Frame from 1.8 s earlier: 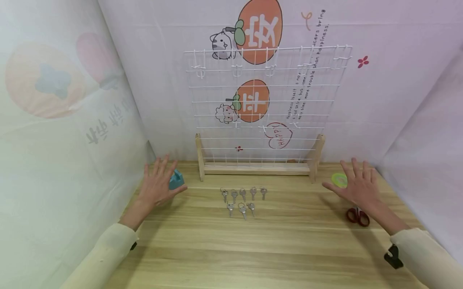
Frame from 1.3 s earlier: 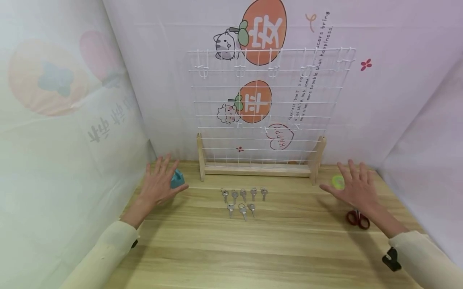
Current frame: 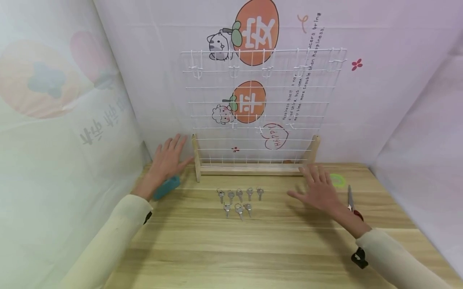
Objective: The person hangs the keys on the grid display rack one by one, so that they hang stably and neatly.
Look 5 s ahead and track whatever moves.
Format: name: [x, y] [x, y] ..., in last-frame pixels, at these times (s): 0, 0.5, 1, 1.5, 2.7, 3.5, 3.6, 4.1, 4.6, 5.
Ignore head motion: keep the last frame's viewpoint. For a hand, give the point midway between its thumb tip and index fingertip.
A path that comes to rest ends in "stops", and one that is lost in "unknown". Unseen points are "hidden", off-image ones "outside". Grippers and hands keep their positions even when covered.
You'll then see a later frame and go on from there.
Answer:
silver key with ring: [221, 196] [221, 196] [221, 196] [221, 196] [220, 195] [218, 191] [216, 184] [207, 155] [202, 118] [194, 90]
left hand: [194, 146] [194, 133] [198, 132] stops
right hand: [300, 180] [284, 181] [264, 181] [245, 183] [223, 190] [223, 183] [221, 180] [212, 148] [206, 107] [199, 77]

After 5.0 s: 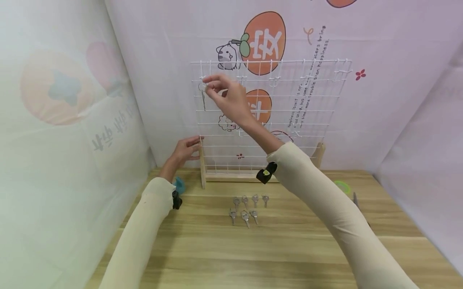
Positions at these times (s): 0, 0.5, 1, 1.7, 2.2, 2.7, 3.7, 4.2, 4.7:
silver key with ring: [203, 98] [203, 92] [206, 89] stops
right hand: [210, 86] [209, 79] [217, 90] [233, 126] [242, 149] [245, 168] [241, 192] [239, 198] [241, 197]

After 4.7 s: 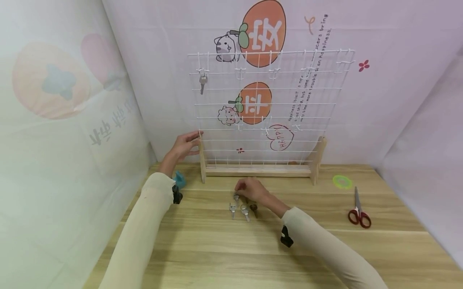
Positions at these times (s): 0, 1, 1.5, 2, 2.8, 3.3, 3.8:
silver key with ring: [237, 197] [236, 170] [238, 138] [237, 100] [241, 81] stops
right hand: [241, 192] [242, 163] [245, 131] [249, 92] [249, 68] [252, 72] [250, 102]

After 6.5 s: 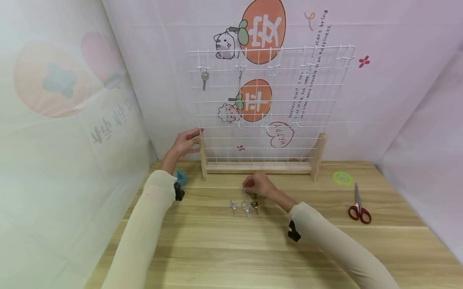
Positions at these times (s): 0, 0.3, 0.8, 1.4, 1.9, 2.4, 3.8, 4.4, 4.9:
silver key with ring: [245, 190] [245, 191] [245, 191] [245, 187] [250, 173] [262, 138] [277, 78] stops
right hand: [249, 188] [249, 189] [249, 190] [249, 183] [255, 167] [269, 132] [288, 65] [289, 77] [284, 103]

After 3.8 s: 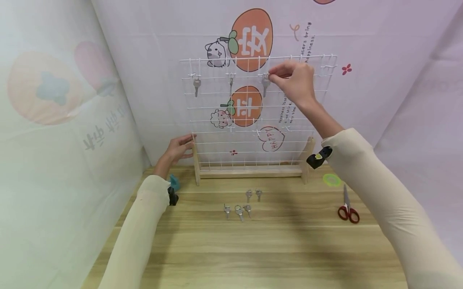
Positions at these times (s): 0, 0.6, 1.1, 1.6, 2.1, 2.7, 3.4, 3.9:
right hand: [275, 72] [276, 84] [272, 108] [267, 130] [264, 142] [259, 155] [256, 174] [255, 184]

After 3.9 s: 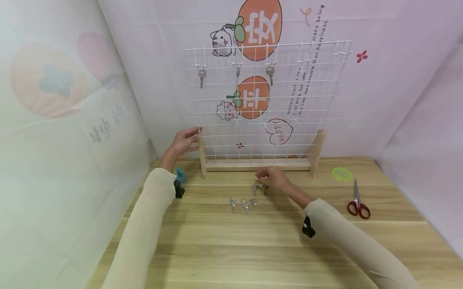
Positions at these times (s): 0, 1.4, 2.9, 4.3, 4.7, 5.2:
silver key with ring: [255, 188] [257, 179] [296, 112] [307, 71] stops
right hand: [261, 178] [260, 176] [306, 102] [321, 60] [319, 73] [307, 99]

